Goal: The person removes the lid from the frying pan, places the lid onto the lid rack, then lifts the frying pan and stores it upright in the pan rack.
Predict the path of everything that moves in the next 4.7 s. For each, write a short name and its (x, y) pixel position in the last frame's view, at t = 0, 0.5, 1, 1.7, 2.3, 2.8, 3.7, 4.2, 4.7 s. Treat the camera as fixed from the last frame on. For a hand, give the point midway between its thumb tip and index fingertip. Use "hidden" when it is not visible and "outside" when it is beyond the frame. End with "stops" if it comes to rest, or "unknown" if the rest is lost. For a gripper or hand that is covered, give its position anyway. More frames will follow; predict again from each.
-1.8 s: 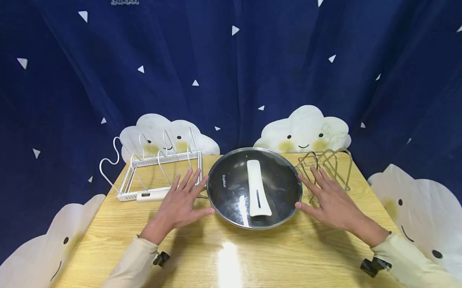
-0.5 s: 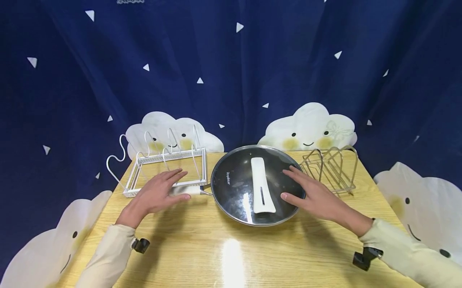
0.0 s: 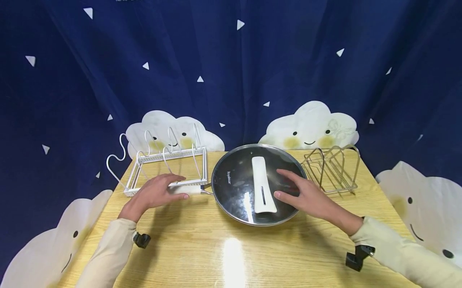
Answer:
glass lid with white handle: (260, 184) (260, 184) (260, 184) (260, 184) (260, 184) (260, 184) (260, 183) (261, 180) (267, 170)
right hand: (278, 181) (274, 182) (269, 183) (262, 191) (255, 194) (256, 190) (257, 191) (259, 188) (262, 184)

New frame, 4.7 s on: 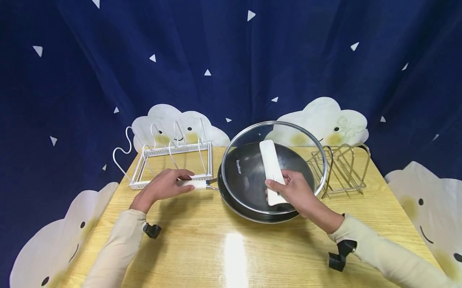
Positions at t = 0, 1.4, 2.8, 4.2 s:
glass lid with white handle: (274, 168) (345, 117) (409, 111) (401, 128)
left hand: (196, 181) (256, 165) (315, 147) (329, 147)
right hand: (269, 181) (328, 148) (382, 143) (378, 159)

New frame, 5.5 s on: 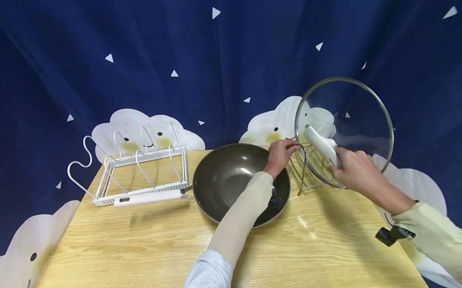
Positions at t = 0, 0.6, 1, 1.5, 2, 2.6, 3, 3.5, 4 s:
glass lid with white handle: (344, 133) (340, 136) (337, 136) (334, 135) (330, 136) (326, 136) (322, 137) (319, 138) (318, 139)
left hand: (302, 145) (301, 145) (301, 145) (301, 145) (300, 145) (300, 145) (298, 146) (293, 149) (295, 148)
right hand: (332, 162) (330, 164) (328, 163) (326, 164) (323, 164) (318, 166) (317, 168) (314, 170) (313, 169)

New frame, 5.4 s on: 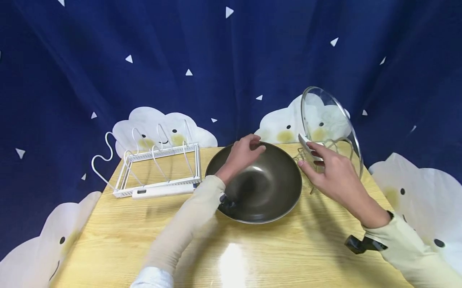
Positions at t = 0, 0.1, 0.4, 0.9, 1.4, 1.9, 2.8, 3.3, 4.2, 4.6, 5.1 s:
dark frying pan with white handle: (253, 182) (253, 182) (253, 182) (253, 182) (253, 182) (253, 182) (254, 181) (254, 180) (251, 178) (250, 176) (248, 174)
left hand: (264, 143) (257, 146) (238, 154) (210, 168) (191, 181) (184, 184) (179, 187) (179, 189) (178, 195) stops
right hand: (303, 153) (301, 154) (297, 161) (291, 171) (294, 174) (295, 176) (300, 174) (300, 171) (296, 163) (293, 160) (291, 155)

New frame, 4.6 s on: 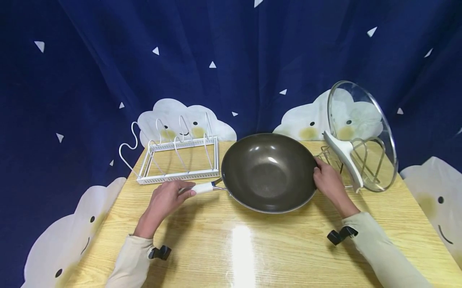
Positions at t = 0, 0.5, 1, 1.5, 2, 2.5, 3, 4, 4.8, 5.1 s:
dark frying pan with white handle: (270, 173) (268, 170) (267, 168) (266, 166) (265, 164) (265, 164) stops
left hand: (197, 189) (198, 189) (200, 193) (202, 196) (204, 199) (206, 204) (211, 209) (222, 217) (240, 223) (248, 226)
right hand: (317, 159) (314, 154) (311, 150) (308, 146) (306, 144) (303, 141) (299, 139) (292, 135) (284, 130) (282, 129)

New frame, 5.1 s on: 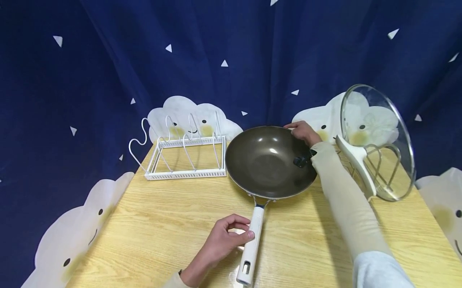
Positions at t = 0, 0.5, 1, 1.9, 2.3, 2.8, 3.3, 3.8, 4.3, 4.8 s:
left hand: (254, 229) (265, 231) (265, 232) (271, 244) (275, 253) stops
right hand: (291, 131) (287, 129) (291, 126) (287, 142) (284, 168) (281, 203) (272, 213) (263, 208) (258, 203) (260, 204)

